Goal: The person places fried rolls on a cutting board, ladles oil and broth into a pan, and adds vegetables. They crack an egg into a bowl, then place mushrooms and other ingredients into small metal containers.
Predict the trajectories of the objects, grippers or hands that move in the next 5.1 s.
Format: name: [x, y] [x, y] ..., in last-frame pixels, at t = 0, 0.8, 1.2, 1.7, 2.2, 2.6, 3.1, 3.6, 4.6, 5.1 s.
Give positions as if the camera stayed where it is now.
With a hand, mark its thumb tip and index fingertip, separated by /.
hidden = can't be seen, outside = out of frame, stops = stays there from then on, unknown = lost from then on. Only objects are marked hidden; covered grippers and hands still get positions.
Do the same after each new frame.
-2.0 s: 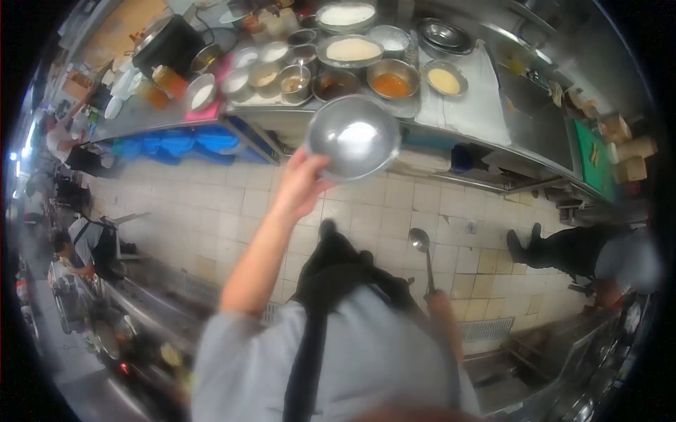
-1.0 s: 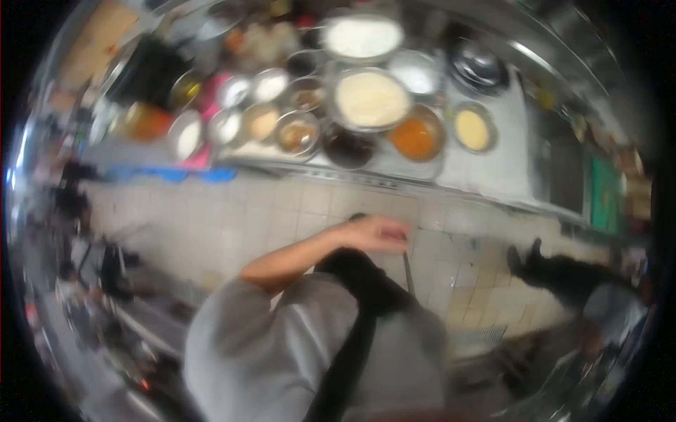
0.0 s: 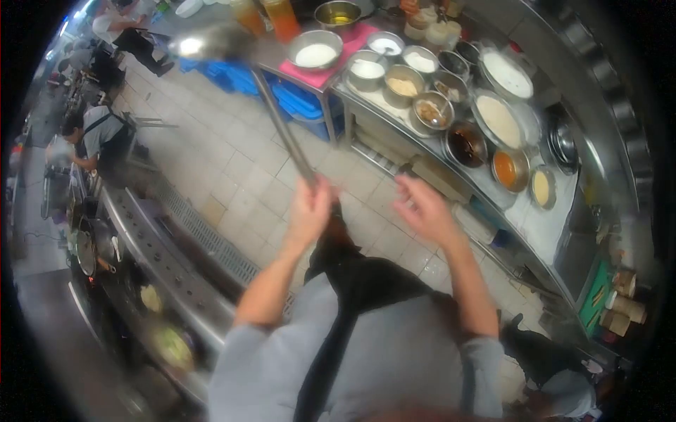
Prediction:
long steel ladle with wooden grip: [268, 100] [275, 65] [294, 56] [289, 55] [294, 50] [295, 49] [288, 50] [291, 48] [296, 44] [280, 46]
small metal seasoning spoon: [387, 50] [373, 25] [388, 12] [380, 19] [392, 23] [379, 13] [363, 6] [385, 23] [368, 8] [369, 45]
left hand: [328, 184]/[327, 185] [243, 113]/[230, 118] [269, 92]/[257, 92] [263, 81]/[255, 76] [266, 77]/[265, 65] [267, 73]/[267, 61] [264, 77]/[264, 65] [261, 77]/[261, 64] [268, 69]/[269, 57] [251, 73]/[252, 61]
right hand: [396, 208]/[397, 181] [376, 60]/[374, 51] [397, 32]/[396, 32] [393, 28]/[391, 33] [420, 31]/[414, 32] [413, 21]/[406, 22] [390, 21]/[385, 21] [400, 27]/[397, 31] [388, 20]/[383, 21] [387, 49]/[383, 53]

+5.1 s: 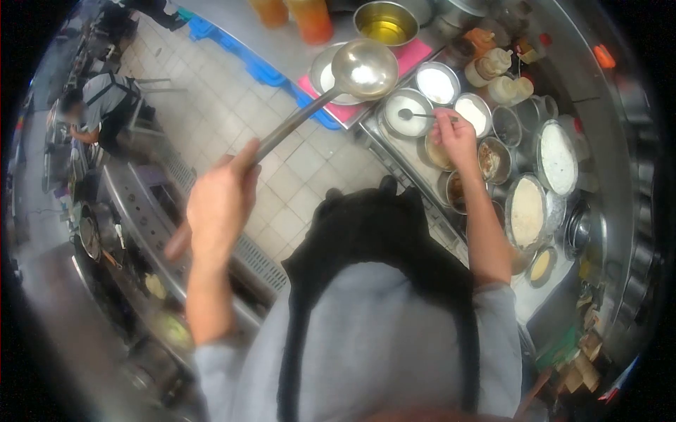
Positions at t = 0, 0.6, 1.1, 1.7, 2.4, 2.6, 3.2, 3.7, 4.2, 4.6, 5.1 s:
long steel ladle with wooden grip: [296, 120] [294, 129] [316, 122] [329, 129] [351, 132] [339, 125] [332, 91] [352, 65] [377, 53] [345, 66] hidden
small metal seasoning spoon: [419, 115] [438, 104] [461, 144] [449, 159] [449, 124] [462, 152] [450, 147] stops
left hand: [255, 171]/[255, 145] [251, 179]/[252, 152] [262, 167]/[268, 142] [275, 169]/[283, 141] [294, 168]/[302, 141] [276, 169]/[283, 142] [251, 163]/[252, 125] [260, 143]/[257, 104] [284, 125]/[280, 89] [262, 143]/[259, 102] unknown
right hand: [440, 113]/[433, 113] [475, 112]/[466, 108] [490, 153]/[483, 148] [471, 163]/[463, 160] [485, 156]/[479, 145] [495, 160]/[487, 159] unknown

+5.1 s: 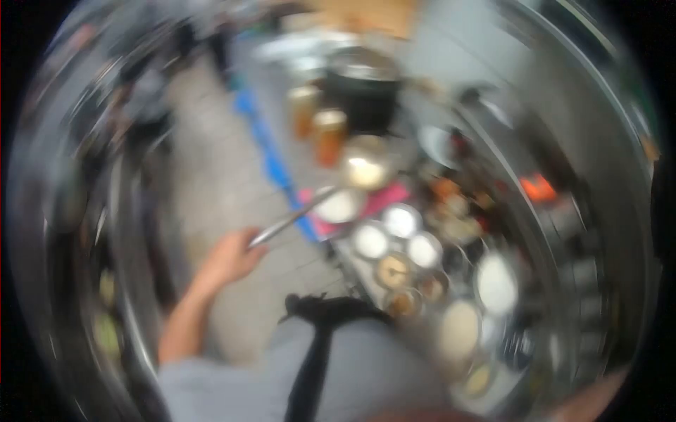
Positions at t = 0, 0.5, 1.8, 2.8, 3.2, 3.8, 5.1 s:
long steel ladle with wooden grip: hidden hidden [117, 366] [110, 372] [126, 401] [134, 400] [134, 398]
gold foil-wrapped bouillon cube: hidden hidden [142, 281] [136, 298] [137, 303] [124, 334] [107, 347]

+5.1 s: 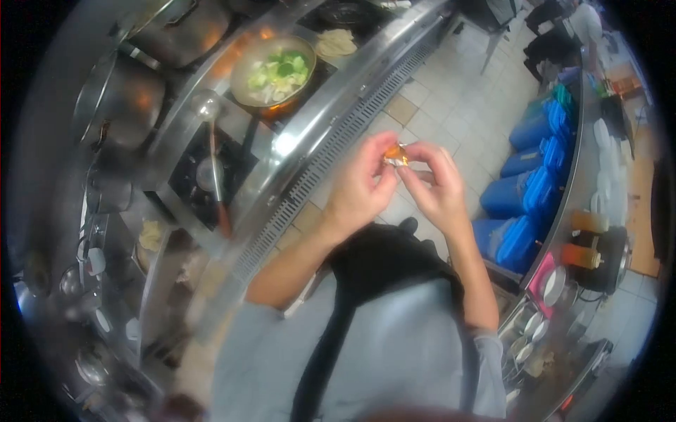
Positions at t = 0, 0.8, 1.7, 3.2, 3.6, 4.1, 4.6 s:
gold foil-wrapped bouillon cube: [395, 155] [397, 166] [379, 170] [505, 244] [540, 351] hidden hidden
left hand: [391, 168]/[392, 137] [393, 173]/[393, 153] [365, 177]/[365, 165] [494, 255]/[507, 242] [540, 335]/[540, 333] [525, 273]/[521, 263] unknown
right hand: [405, 169]/[409, 154] [404, 167]/[401, 156] [391, 166]/[386, 155] [513, 250]/[515, 237] [538, 365]/[549, 360] unknown

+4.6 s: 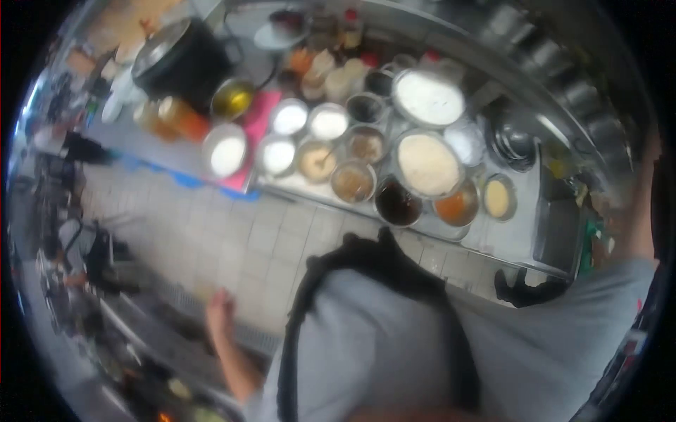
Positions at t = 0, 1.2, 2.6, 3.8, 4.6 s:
oval metal tray of breadcrumbs: [428, 164] [428, 165] [462, 192] [425, 164] [425, 164]
white egg: hidden hidden [437, 152] [214, 254] [216, 278]

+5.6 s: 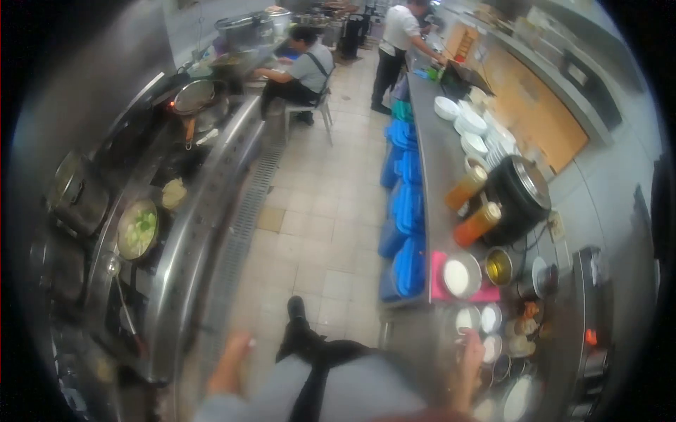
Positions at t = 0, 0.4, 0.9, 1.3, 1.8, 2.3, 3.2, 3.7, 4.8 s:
white egg: [251, 343] hidden hidden hidden hidden [272, 142] [295, 145] [308, 123] [300, 124]
left hand: [252, 335]/[251, 339] [231, 318]/[225, 310] [259, 224]/[258, 225] [258, 219]/[256, 224] [254, 206]/[252, 207] [274, 141]/[271, 143] [300, 141]/[298, 145] [313, 123]/[311, 126] [303, 125]/[301, 126]
right hand: [472, 334]/[461, 335] [379, 248]/[380, 253] [377, 245]/[384, 243] [399, 182]/[398, 187] [359, 151]/[361, 156] [367, 131]/[367, 136] [402, 135]/[401, 138] [390, 124]/[390, 129] [410, 91]/[410, 95]

